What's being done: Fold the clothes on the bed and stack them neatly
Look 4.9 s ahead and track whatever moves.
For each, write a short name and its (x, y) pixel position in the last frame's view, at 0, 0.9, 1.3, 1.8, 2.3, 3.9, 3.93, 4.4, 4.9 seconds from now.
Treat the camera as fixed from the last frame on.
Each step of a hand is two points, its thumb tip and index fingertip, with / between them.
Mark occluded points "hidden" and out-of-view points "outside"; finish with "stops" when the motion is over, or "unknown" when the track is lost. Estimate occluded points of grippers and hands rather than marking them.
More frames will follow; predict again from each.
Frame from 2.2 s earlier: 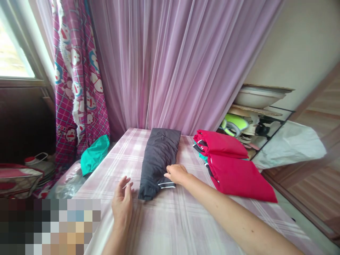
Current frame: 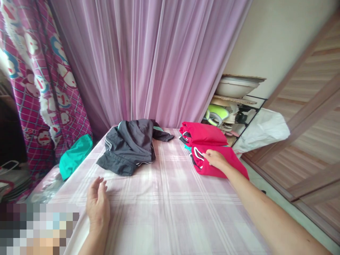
red and black track jacket: (220, 163) (190, 197) (203, 222) (202, 212) (157, 87) (142, 141) stops
red and black track jacket: (205, 132) (205, 132) (205, 132) (205, 132) (205, 132) (188, 186) (189, 187) (193, 183) (213, 199)
right hand: (204, 150)/(207, 156) (187, 184)/(191, 186) (192, 170)/(190, 170) (185, 173)/(184, 170) (163, 66)/(166, 72) (184, 163)/(182, 162) (184, 164)/(183, 165) (184, 163)/(182, 157) (212, 186)/(209, 182)

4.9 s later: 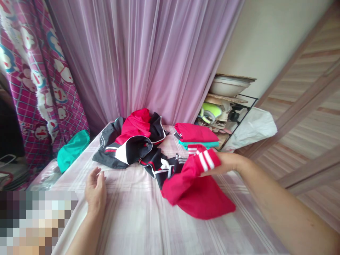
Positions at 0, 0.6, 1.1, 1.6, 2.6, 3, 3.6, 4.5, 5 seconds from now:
red and black track jacket: (195, 184) (189, 201) (185, 203) (163, 185) (125, 152) stops
red and black track jacket: (195, 133) (195, 133) (195, 133) (195, 133) (196, 132) (187, 170) (205, 196) (186, 147) (144, 126)
right hand: (197, 174)/(195, 171) (177, 161)/(172, 161) (169, 168)/(171, 168) unknown

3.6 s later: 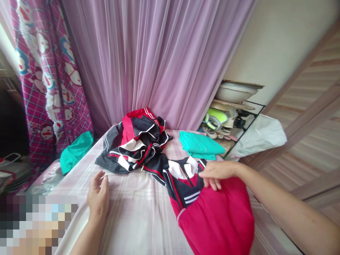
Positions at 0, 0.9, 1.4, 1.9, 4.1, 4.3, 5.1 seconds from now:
red and black track jacket: (212, 209) (191, 154) (148, 130) stops
teal jacket: (201, 145) (201, 145) (201, 145) (201, 145) (190, 177) (193, 119) (152, 144)
right hand: (195, 175)/(207, 188) (205, 55)/(202, 63) (162, 138)/(162, 141) (192, 150)/(191, 147) (199, 139)/(202, 148) (197, 64)/(199, 72) (195, 153)/(192, 149)

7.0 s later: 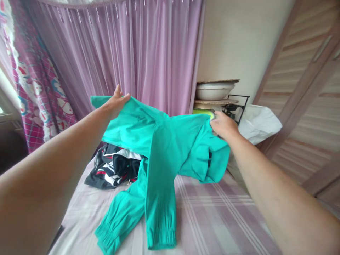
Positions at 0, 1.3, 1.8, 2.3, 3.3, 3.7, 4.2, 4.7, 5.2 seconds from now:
red and black track jacket: (121, 154) (121, 154) (121, 154) (121, 154) (121, 154) (121, 154) (121, 154) (121, 154) (136, 141)
teal jacket: (162, 145) (153, 163) (152, 158) (175, 150) (165, 156) (167, 210) (163, 207) (170, 221) (179, 197)
left hand: (132, 99)/(125, 92) (116, 184)/(115, 178) (143, 171)/(147, 167) (148, 172)/(150, 160) (139, 155)/(142, 156) (131, 195)/(139, 193) (131, 179)/(132, 179) (142, 191)/(145, 180) (135, 165)/(139, 153)
right hand: (207, 124)/(209, 118) (184, 204)/(186, 206) (158, 184)/(157, 150) (230, 124)/(224, 125) (216, 175)/(205, 170) (229, 218)/(218, 211) (185, 176)/(180, 170) (166, 185)/(168, 182) (168, 187)/(169, 185)

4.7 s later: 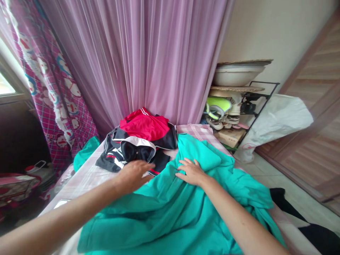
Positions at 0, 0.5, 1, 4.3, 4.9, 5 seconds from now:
red and black track jacket: (144, 131) (144, 129) (144, 125) (144, 121) stops
teal jacket: (178, 209) (189, 189) (192, 196) (160, 190) (158, 185) (158, 187)
left hand: (151, 179)/(154, 169) (142, 152)/(147, 141) (140, 147)/(142, 137) (110, 186)/(112, 177) (133, 193)/(132, 179) (133, 193)/(132, 179)

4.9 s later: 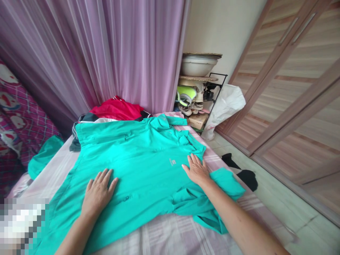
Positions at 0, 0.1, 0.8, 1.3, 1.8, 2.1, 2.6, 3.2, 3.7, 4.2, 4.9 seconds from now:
teal jacket: (139, 170) (139, 171) (144, 171) (143, 168) (143, 169) (145, 172) (145, 172) (145, 172) (145, 171) (144, 172) (147, 171)
left hand: (114, 182)/(112, 170) (115, 182)/(112, 171) (117, 181)/(115, 173) (117, 180)/(114, 172) (119, 179)/(118, 171) (125, 185)/(125, 182) (135, 192)/(135, 177) (111, 186)/(110, 173) (84, 171)/(79, 172) (78, 169)/(74, 165) (110, 169)/(102, 161)
right hand: (184, 165)/(188, 157) (190, 160)/(190, 157) (202, 152)/(205, 152) (206, 168)/(210, 172) (200, 163)/(203, 161) (167, 166)/(167, 156) (189, 167)/(190, 158) (181, 165)/(179, 157) (182, 165)/(181, 158) (182, 162)/(181, 156) (189, 152)/(192, 146)

